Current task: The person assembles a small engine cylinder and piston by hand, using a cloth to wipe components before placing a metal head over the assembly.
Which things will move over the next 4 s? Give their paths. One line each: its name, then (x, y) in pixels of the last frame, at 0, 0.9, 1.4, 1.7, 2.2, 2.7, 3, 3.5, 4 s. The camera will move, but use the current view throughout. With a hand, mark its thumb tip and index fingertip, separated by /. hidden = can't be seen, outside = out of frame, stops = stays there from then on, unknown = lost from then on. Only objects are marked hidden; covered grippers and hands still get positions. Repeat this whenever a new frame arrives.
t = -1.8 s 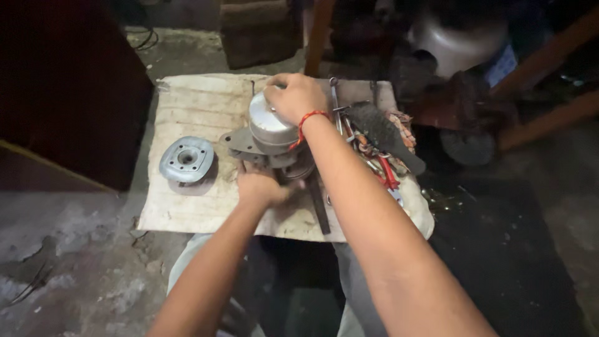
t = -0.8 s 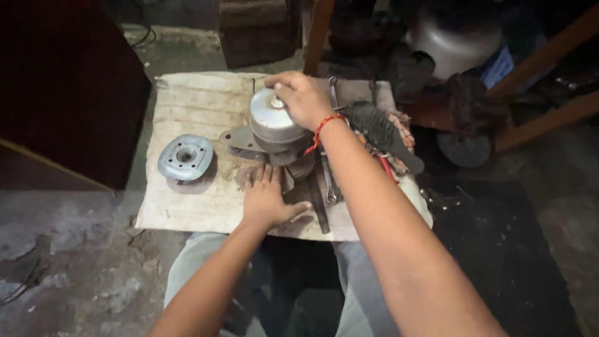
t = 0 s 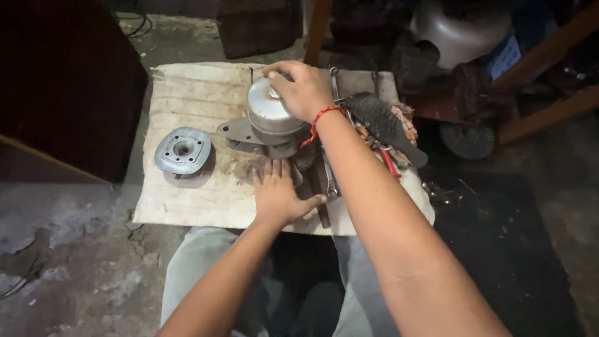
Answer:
grey metal engine assembly: (276, 123) (276, 121) (284, 122) (291, 122) (293, 124) (296, 128) (297, 126) (300, 125) (301, 123)
brown sandpaper piece: (264, 171) (283, 172) (278, 41) (295, 54) (339, 119) (313, 156) (307, 159) (297, 163) (297, 165)
left hand: (323, 202)/(281, 158) (294, 179)/(292, 173) (269, 30)/(274, 51) (296, 45)/(284, 68) (313, 55)/(290, 65) (310, 61)/(292, 68) (309, 62)/(293, 65) (312, 63)/(294, 67) (310, 63)/(294, 62)
right hand: (271, 76)/(269, 72) (282, 64)/(274, 68) (291, 77)/(288, 68) (314, 74)/(306, 58) (353, 122)/(353, 123) (305, 164)/(306, 160) (314, 168)/(314, 165) (289, 173)/(286, 167) (290, 173)/(292, 168)

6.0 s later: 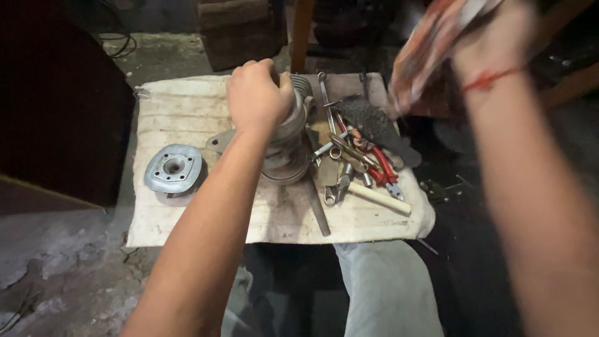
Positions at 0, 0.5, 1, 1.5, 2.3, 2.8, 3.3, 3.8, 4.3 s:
grey metal engine assembly: (285, 136) (283, 136) (274, 122) (284, 137) (286, 138) (291, 134) (293, 142) (287, 142) (282, 139)
orange checked cloth: (433, 45) (399, 65) (340, 99) (298, 183) (329, 157) (342, 163) (332, 169) (328, 170) (314, 165)
left hand: (287, 74)/(271, 76) (282, 74)/(268, 74) (280, 74)/(266, 73) (283, 75)/(269, 75) (302, 83)/(285, 82) (296, 143)/(315, 95) (307, 135)/(314, 91) (304, 133)/(307, 91) (298, 133)/(304, 88)

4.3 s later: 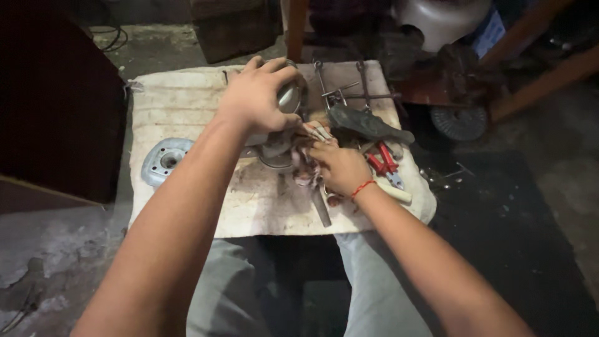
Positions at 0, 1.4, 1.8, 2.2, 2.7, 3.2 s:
grey metal engine assembly: (278, 131) (281, 129) (275, 117) (270, 108) (260, 106) (273, 128)
orange checked cloth: (311, 154) (313, 170) (324, 150) (321, 133) (241, 14) (263, 56)
left hand: (294, 124)/(299, 78) (294, 116)/(294, 77) (305, 108)/(271, 53) (275, 85)/(253, 60) (224, 124)/(239, 114) (238, 23)/(226, 15)
right hand: (319, 167)/(304, 149) (315, 171)/(308, 162) (290, 152)/(306, 154) (311, 129)/(327, 114) (256, 60)/(221, 33) (265, 96)/(240, 76)

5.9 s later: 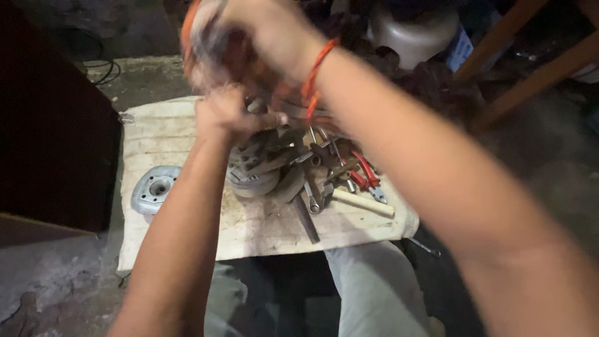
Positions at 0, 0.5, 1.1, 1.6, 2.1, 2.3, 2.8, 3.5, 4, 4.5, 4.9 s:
grey metal engine assembly: (255, 153) (255, 156) (251, 161) (249, 164) (251, 168) (247, 168) (247, 170) (247, 173) (247, 173) (258, 153) (256, 153)
orange checked cloth: hidden (265, 105) (278, 123) (271, 130) (278, 125) (275, 122) (264, 133) (264, 139) (274, 138) (350, 95) (537, 111)
dark wire brush: hidden hidden hidden hidden hidden hidden (406, 121) (524, 127) (316, 109) (303, 149) (303, 149)
left hand: (278, 117)/(255, 86) (257, 104)/(247, 97) (258, 110)/(255, 87) (263, 118)/(268, 102) (263, 111)/(265, 104) (260, 108)/(264, 102) (259, 103)/(261, 101) (260, 105)/(260, 103) (259, 108)/(265, 104) (267, 131)/(270, 108) (270, 127)/(272, 110)

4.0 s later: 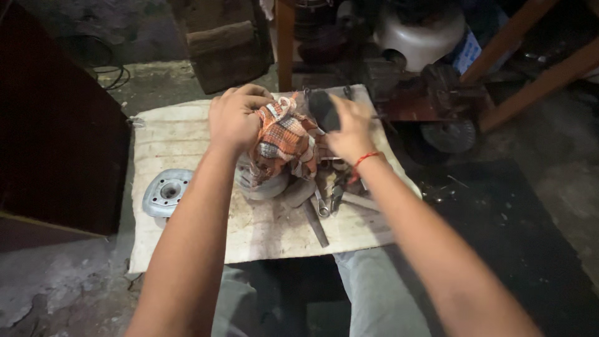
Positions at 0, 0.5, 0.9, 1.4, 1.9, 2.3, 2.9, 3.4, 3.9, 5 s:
grey metal engine assembly: (256, 174) (267, 155) (265, 155) (264, 158) (262, 157) (260, 158) (260, 158) (258, 162) stops
brown sandpaper piece: (299, 193) (299, 193) (299, 193) (299, 193) (293, 196) (298, 171) (285, 167) (284, 176) stops
orange checked cloth: (285, 139) (359, 95) (546, 108) (469, 229) stops
dark wire brush: (324, 110) (312, 139) stops
left hand: (267, 110)/(273, 107) (275, 133)/(278, 110) (278, 129)/(280, 113) (284, 128)/(274, 102) (280, 123)/(272, 102) (278, 121)/(270, 103) (281, 130)/(274, 101) (283, 138)/(269, 104) (280, 144)/(268, 106) (278, 144)/(265, 106)
right hand: (328, 137)/(333, 103) (390, 66)/(379, 59) (579, 117)/(578, 109) (392, 171)/(386, 160) (293, 207)/(294, 192) (299, 175)/(307, 159) (290, 182)/(290, 173) (286, 217)/(284, 172) (285, 203)/(283, 169) (288, 205)/(284, 173)

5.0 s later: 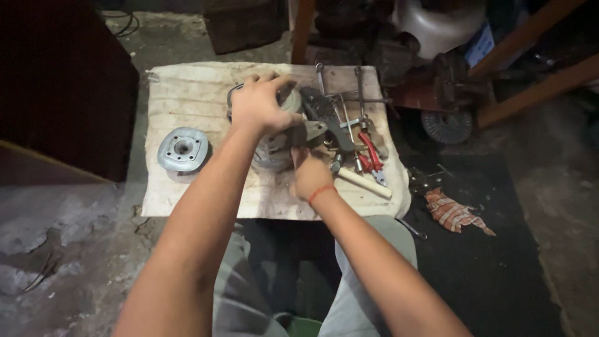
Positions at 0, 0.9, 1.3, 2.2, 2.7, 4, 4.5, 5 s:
right hand: (297, 178)/(297, 148) (305, 178)/(297, 145) (300, 171)/(298, 148) (300, 161)/(300, 155) (302, 161)/(303, 157) (308, 173)/(312, 152) (301, 175)/(299, 150) (299, 173)/(300, 140)

